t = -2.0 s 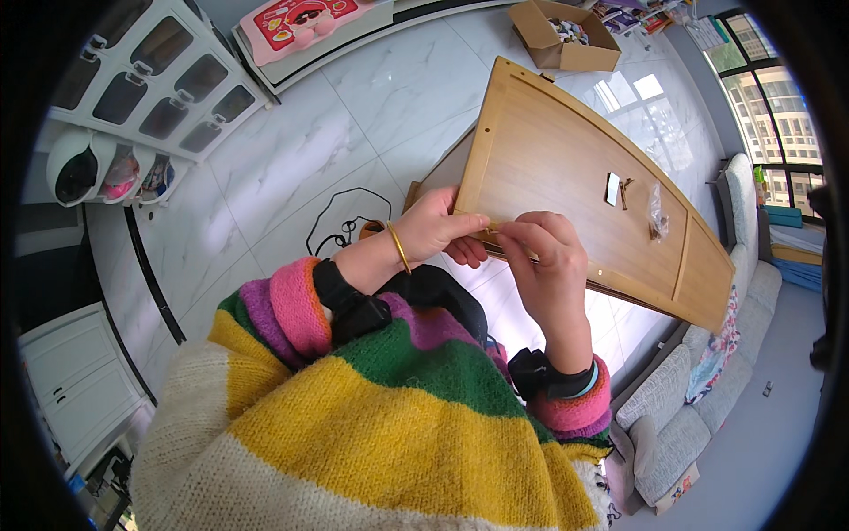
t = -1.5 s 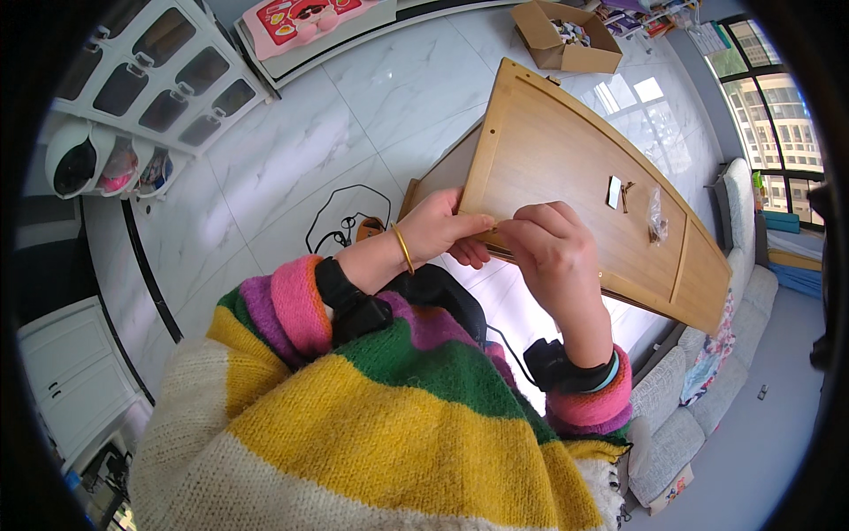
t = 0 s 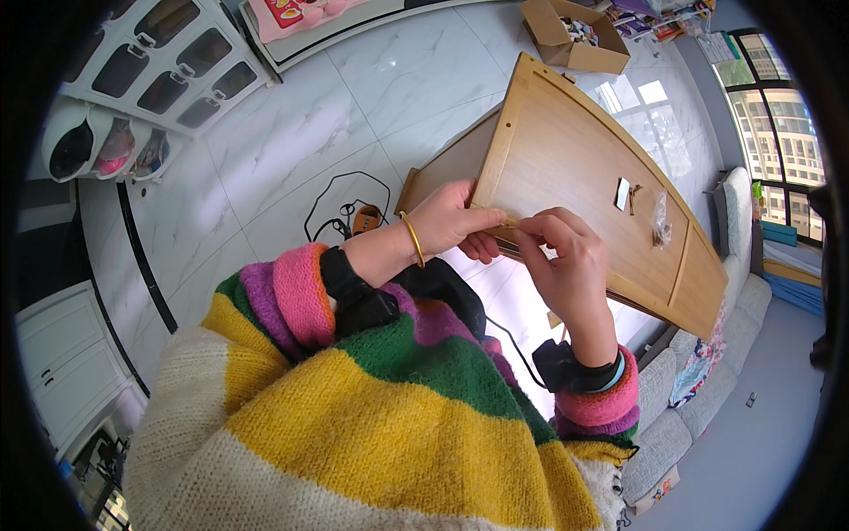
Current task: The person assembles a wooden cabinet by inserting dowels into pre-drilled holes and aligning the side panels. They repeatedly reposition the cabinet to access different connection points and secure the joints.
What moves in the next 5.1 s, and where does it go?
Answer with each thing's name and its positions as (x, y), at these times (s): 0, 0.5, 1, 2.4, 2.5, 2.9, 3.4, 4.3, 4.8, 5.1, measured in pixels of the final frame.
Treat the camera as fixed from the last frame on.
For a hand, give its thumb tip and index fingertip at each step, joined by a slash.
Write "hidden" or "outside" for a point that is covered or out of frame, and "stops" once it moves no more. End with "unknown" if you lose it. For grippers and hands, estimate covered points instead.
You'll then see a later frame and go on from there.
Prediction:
wooden cabinet side panel: (608, 196) (608, 196) (608, 196) (606, 196) (609, 196) (612, 200) (611, 205) (611, 211) (605, 210) (602, 217)
metal hex key: hidden hidden hidden (517, 268) (510, 263) (508, 241) (504, 214) (503, 207) (502, 238) (516, 236)
brass screw: (511, 226) (515, 225) (511, 225) (495, 230) (495, 229) (496, 226) (497, 221) (496, 215) (498, 217) (503, 218)
right hand: (526, 233)/(529, 233) (530, 233)/(532, 230) (526, 233)/(530, 232) (509, 229)/(511, 230) (504, 232)/(499, 224) (494, 235)/(507, 235) (524, 210)/(527, 188) (508, 166)/(514, 168) (502, 275)/(517, 266) (477, 176)/(486, 168)

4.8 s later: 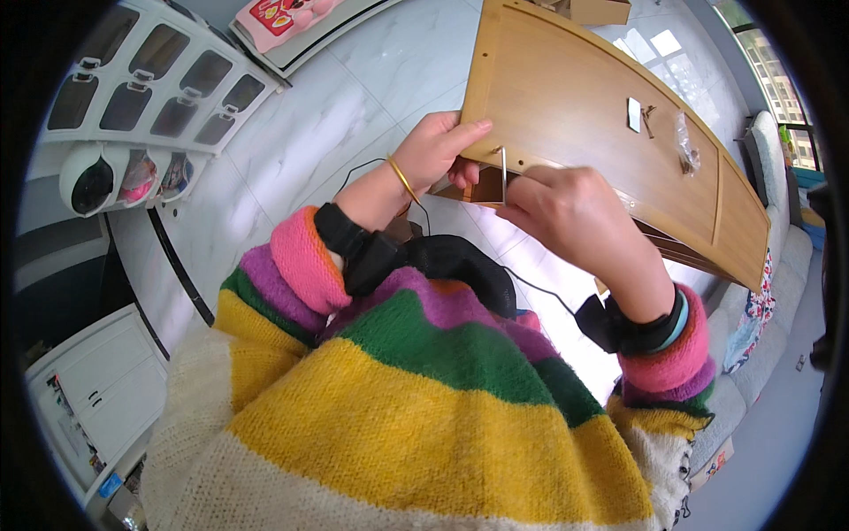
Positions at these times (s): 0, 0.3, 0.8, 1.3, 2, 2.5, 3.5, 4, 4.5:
wooden cabinet side panel: (617, 133) (613, 137) (608, 122) (603, 102) (608, 114) (621, 116) (622, 131) (631, 133) (637, 142)
metal hex key: (504, 173) (520, 170) (545, 166) (508, 152) (522, 177) (528, 145) (521, 162) (509, 148) (497, 135)
brass screw: (495, 150) (503, 153) (514, 157) (497, 158) (506, 158) (505, 154) (498, 152) (492, 151) (486, 150)
left hand: (485, 121)/(489, 147) (491, 127)/(498, 141) (504, 132)/(501, 153) (522, 132)/(516, 160) (510, 132)/(506, 159) (494, 122)/(498, 146) (484, 117)/(492, 140) (474, 121)/(482, 143) (468, 121)/(473, 140)
right hand: (511, 213)/(526, 201) (464, 113)/(472, 104) (569, 177)/(573, 178) (487, 113)/(505, 110) (514, 217)/(531, 208) (550, 125)/(568, 135) (545, 192)/(558, 195) (456, 116)/(471, 110) (517, 132)/(527, 133)

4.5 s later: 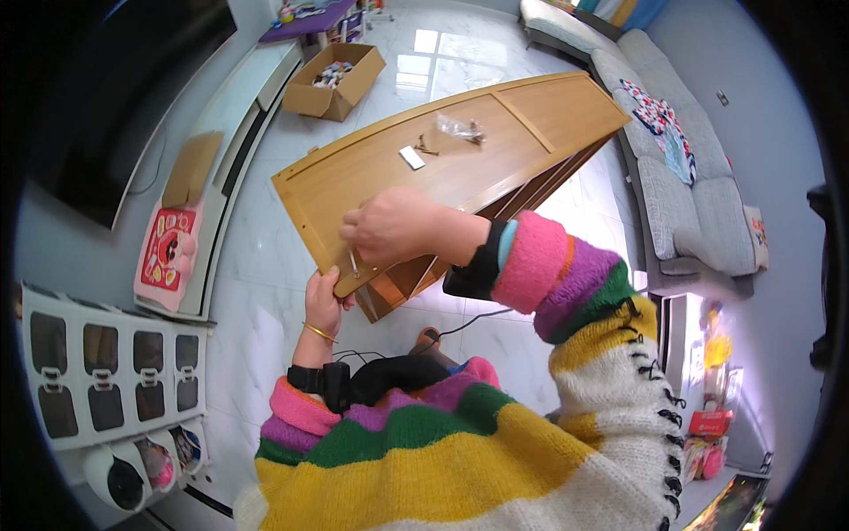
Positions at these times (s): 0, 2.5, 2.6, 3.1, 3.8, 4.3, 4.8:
wooden cabinet side panel: (431, 166) (408, 171) (406, 175) (402, 173) (407, 173) (404, 164) (399, 180)
metal hex key: (353, 259) (370, 254) (382, 265) (391, 277) (387, 248) (379, 256) hidden
brass screw: (356, 273) (367, 259) (368, 260) (371, 266) (374, 263) (376, 261) hidden
left hand: (333, 266)/(347, 273) (349, 245)/(360, 245) (349, 244)/(362, 245) (353, 247)/(367, 248) stops
right hand: (360, 246)/(367, 240) (376, 250)/(382, 237) (368, 253)/(378, 247) (397, 273)/(381, 255) (357, 234)/(370, 219) (385, 250)/(377, 228) (371, 256)/(379, 253)

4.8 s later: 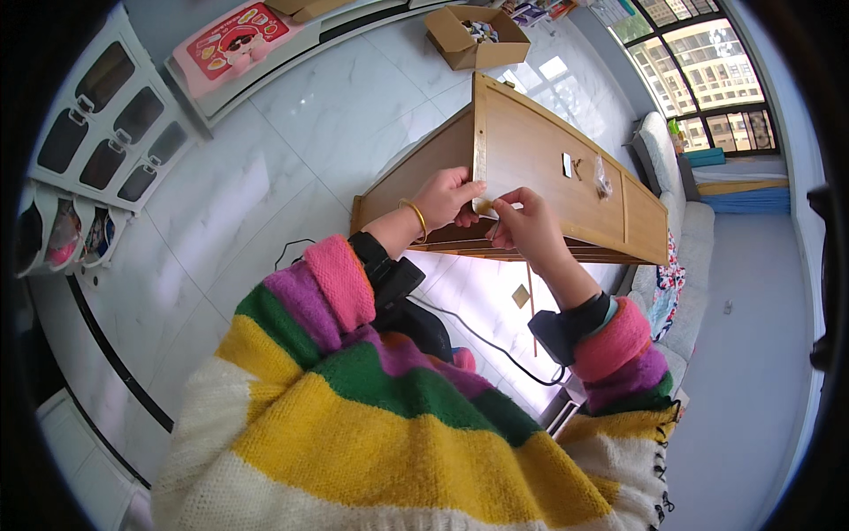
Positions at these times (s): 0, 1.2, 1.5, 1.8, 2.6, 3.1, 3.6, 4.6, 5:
metal hex key: hidden (501, 205) (501, 195) (501, 204) (503, 227) (492, 208) (478, 196) (519, 194) hidden
left hand: (482, 182)/(480, 194) (473, 181)/(477, 193) (474, 182)/(476, 195) (471, 181)/(477, 190) (480, 181)/(476, 197) (480, 170)/(475, 189) (473, 158)/(474, 183) (465, 162)/(467, 185) (459, 219)/(459, 211)
right hand: (497, 203)/(496, 206) (497, 180)/(509, 182) (504, 207)/(510, 181) (504, 214)/(525, 211) (517, 235)/(519, 232) (506, 238)/(513, 226) (470, 204)/(495, 197) (518, 180)/(515, 184) (533, 220)/(528, 217)

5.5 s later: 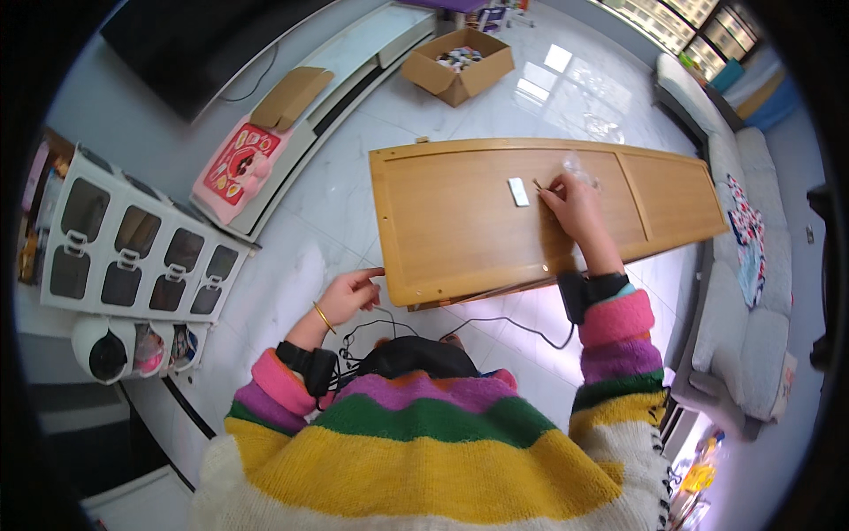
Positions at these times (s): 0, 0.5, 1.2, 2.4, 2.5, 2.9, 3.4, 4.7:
wooden cabinet side panel: (528, 215) (534, 232) (531, 249) (503, 234) (505, 235) (525, 244) (545, 238) (539, 229)
brass screw: (540, 187) (537, 192) (532, 187) (425, 284) (422, 274) (416, 204) (410, 128) (410, 134)
left hand: (377, 280)/(386, 269) (398, 159)/(424, 164) (393, 197)/(414, 189) (385, 162)/(407, 167) (384, 157)/(408, 169) (398, 189)/(415, 182) (387, 198)/(409, 190) (370, 171)/(404, 192)
right hand: (546, 192)/(554, 189) (564, 215)/(565, 211) (567, 227)/(564, 211) (440, 323)/(439, 314) (437, 313)/(437, 304) (459, 231)/(453, 216) (440, 167)/(439, 159) (442, 175)/(436, 166)

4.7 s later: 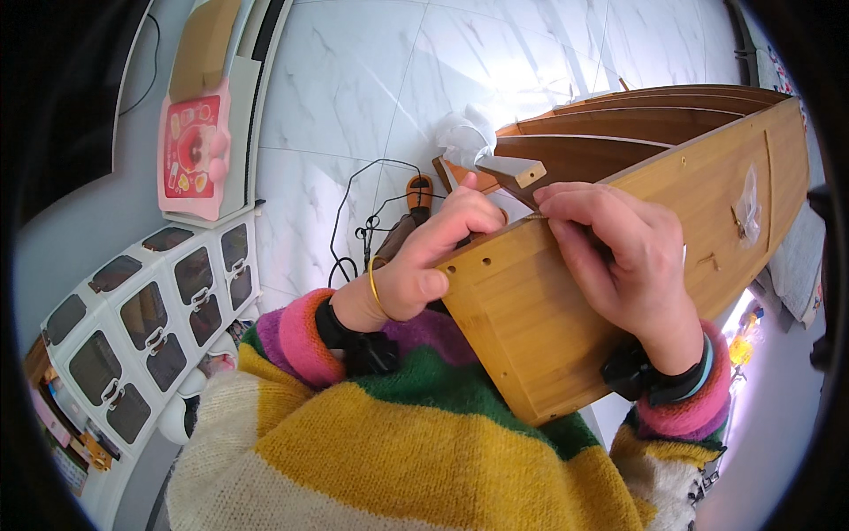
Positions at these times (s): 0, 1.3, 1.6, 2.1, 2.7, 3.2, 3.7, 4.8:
wooden cabinet side panel: (677, 246) (675, 265) (676, 267) (680, 257) (680, 247) (678, 225) (668, 236) (672, 252)
left hand: (449, 288)/(497, 239) (472, 290)/(498, 250) (472, 284)/(510, 235) (477, 277)/(517, 231) (459, 266)/(513, 237) (502, 282)/(526, 262) (482, 305)/(533, 240) (477, 281)/(491, 223)
right hand: (574, 221)/(565, 213) (563, 217)/(564, 211) (563, 211)/(565, 209) (524, 175)/(544, 175) (528, 181)/(550, 179) (583, 215)/(568, 209) (573, 197)/(564, 194) (521, 178)/(546, 177)

